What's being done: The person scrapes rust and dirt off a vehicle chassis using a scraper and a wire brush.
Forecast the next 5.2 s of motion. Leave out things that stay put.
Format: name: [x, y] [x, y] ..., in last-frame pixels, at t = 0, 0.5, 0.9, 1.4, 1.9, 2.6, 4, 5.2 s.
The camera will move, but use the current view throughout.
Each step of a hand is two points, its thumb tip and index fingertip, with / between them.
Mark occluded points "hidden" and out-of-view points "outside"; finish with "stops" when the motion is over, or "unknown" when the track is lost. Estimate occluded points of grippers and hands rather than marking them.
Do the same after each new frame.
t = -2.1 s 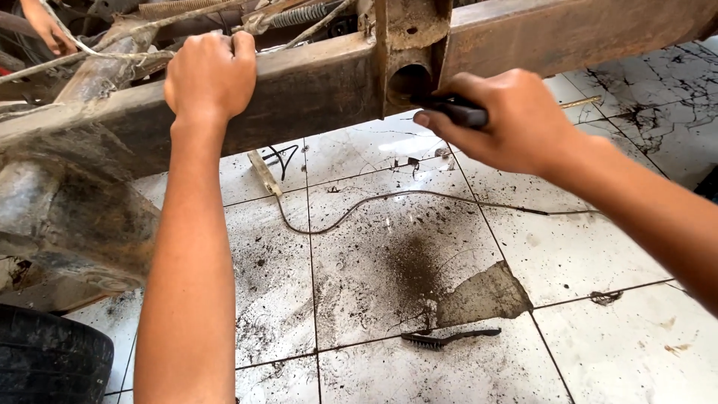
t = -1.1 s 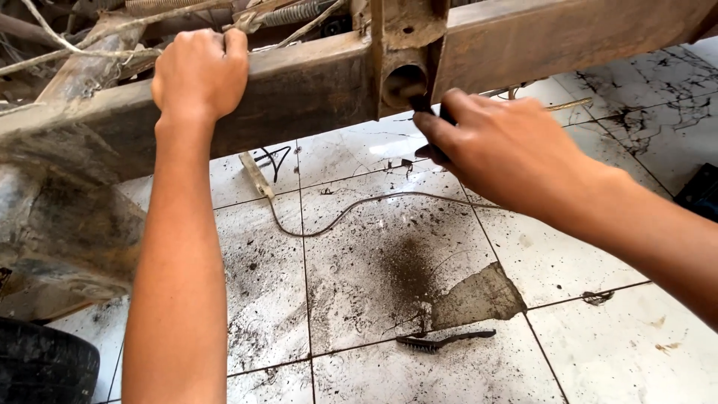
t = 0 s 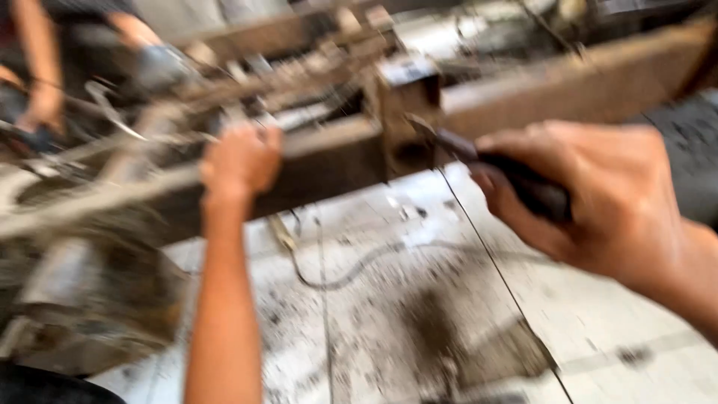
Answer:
black-handled metal scraper: [477, 157] [432, 129] [452, 88] [444, 120] [449, 146] [425, 178] [467, 119] [474, 93]
left hand: [270, 124]/[257, 142] [285, 126]/[279, 146] [287, 128]/[284, 141] [286, 129]/[282, 138] [285, 133]/[280, 145] [280, 136]/[274, 152] [200, 164]/[192, 151] [276, 143]/[268, 148]
right hand: [479, 175]/[490, 144] [413, 148]/[437, 116] [434, 116]/[449, 86] [442, 148]/[436, 102] [450, 167]/[440, 122] [422, 201]/[413, 166] [463, 138]/[455, 103] [469, 41]/[463, 90]

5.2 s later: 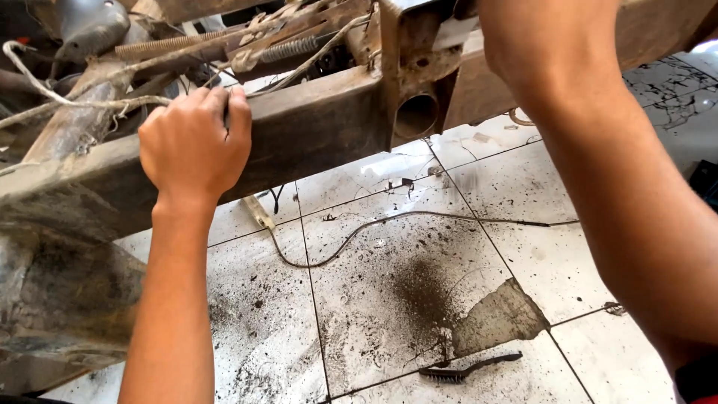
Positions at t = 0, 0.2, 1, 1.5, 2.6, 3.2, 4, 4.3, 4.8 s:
black-handled metal scraper: [466, 20] [445, 30] [464, 32] outside outside [483, 4] hidden hidden hidden
left hand: [235, 91]/[227, 100] [232, 87]/[224, 98] [230, 92]/[224, 103] [232, 92]/[226, 101] [229, 95]/[222, 110] [224, 99]/[218, 112] [216, 102]/[212, 116] [213, 111]/[214, 120] [219, 101]/[212, 111]
right hand: outside/[453, 19] outside/[462, 25] outside/[471, 47] outside outside/[448, 7] outside/[438, 37] outside/[455, 8] outside outside

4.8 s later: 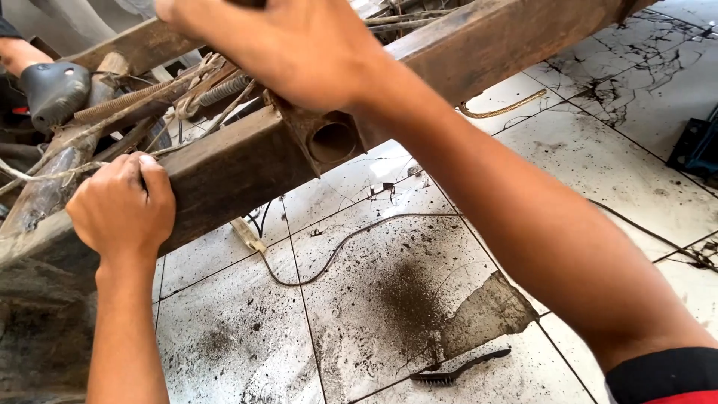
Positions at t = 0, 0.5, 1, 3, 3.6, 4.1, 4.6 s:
black-handled metal scraper: hidden hidden [324, 42] hidden [305, 58] hidden hidden
left hand: [144, 156]/[146, 164] [134, 156]/[139, 165] [134, 158]/[140, 166] [128, 165]/[136, 168] [124, 166]/[138, 178] [129, 161]/[138, 165] [131, 157]/[135, 156]
right hand: [203, 14]/[233, 45] outside/[284, 40] [309, 27]/[320, 45] outside/[285, 40] [321, 16]/[311, 72] [322, 37]/[321, 80] unknown

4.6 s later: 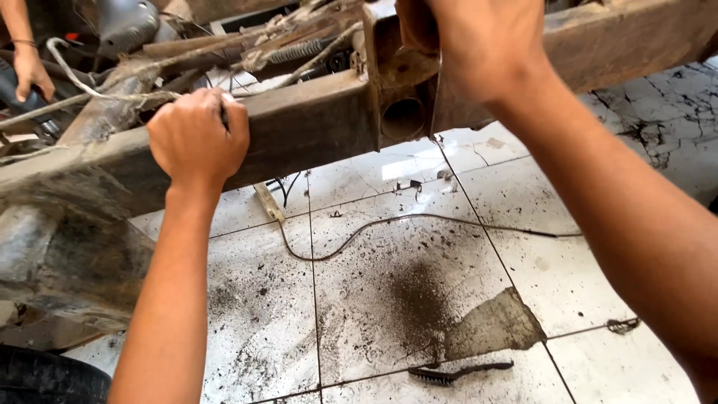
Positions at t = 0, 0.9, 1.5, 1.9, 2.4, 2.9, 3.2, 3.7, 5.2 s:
black-handled metal scraper: hidden [437, 24] [447, 30] [454, 35] [463, 40] [434, 94] [469, 77] hidden hidden
left hand: [225, 95]/[223, 96] [222, 94]/[221, 95] [227, 97]/[225, 105] [223, 99]/[224, 110] [220, 101]/[222, 107] [219, 99]/[221, 108] [218, 100]/[220, 107] stops

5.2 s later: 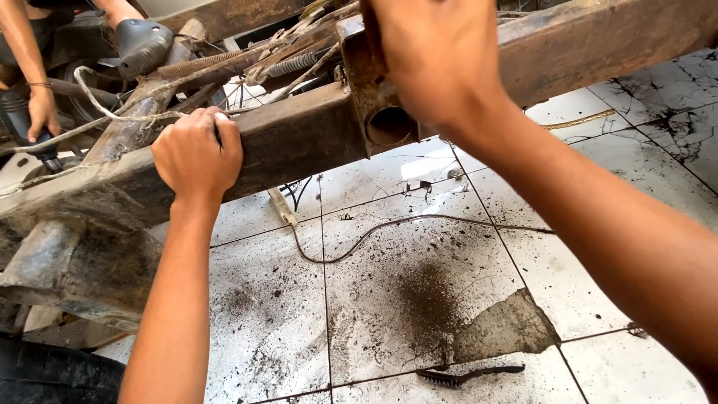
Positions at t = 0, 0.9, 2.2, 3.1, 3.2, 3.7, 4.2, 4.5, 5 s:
black-handled metal scraper: hidden hidden [462, 76] [440, 121] [444, 155] [389, 93] [457, 102] [421, 152] [403, 114]

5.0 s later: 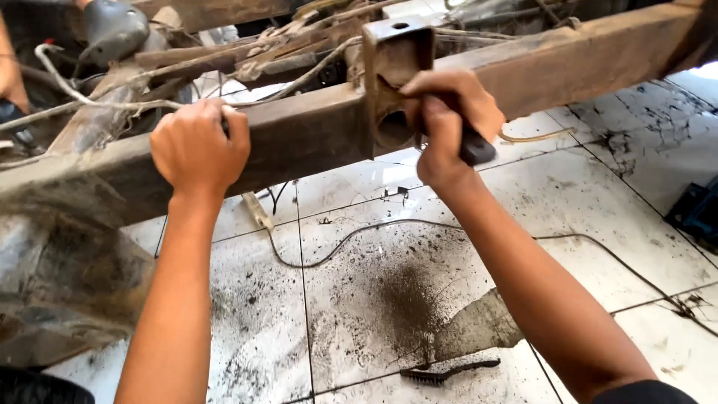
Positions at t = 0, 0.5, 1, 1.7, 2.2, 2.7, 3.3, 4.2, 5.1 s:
black-handled metal scraper: [440, 118] [463, 123] [436, 109] [427, 106] [435, 59] [456, 38] [468, 47] [400, 90] [513, 135]
left hand: [230, 112]/[223, 119] [224, 112]/[223, 119] [220, 105]/[218, 113] [227, 108]/[217, 107] [220, 104]/[215, 103] [216, 104]/[213, 103] [211, 113]/[211, 117] [276, 94]/[264, 97] [360, 125]/[335, 106]
right hand: [443, 101]/[425, 97] [471, 91]/[448, 81] [453, 125]/[403, 81] [427, 122]/[418, 110] [484, 84]/[473, 76] [485, 51]/[481, 36] [483, 59]/[483, 51] [421, 117]/[416, 116] [532, 151]/[509, 135]

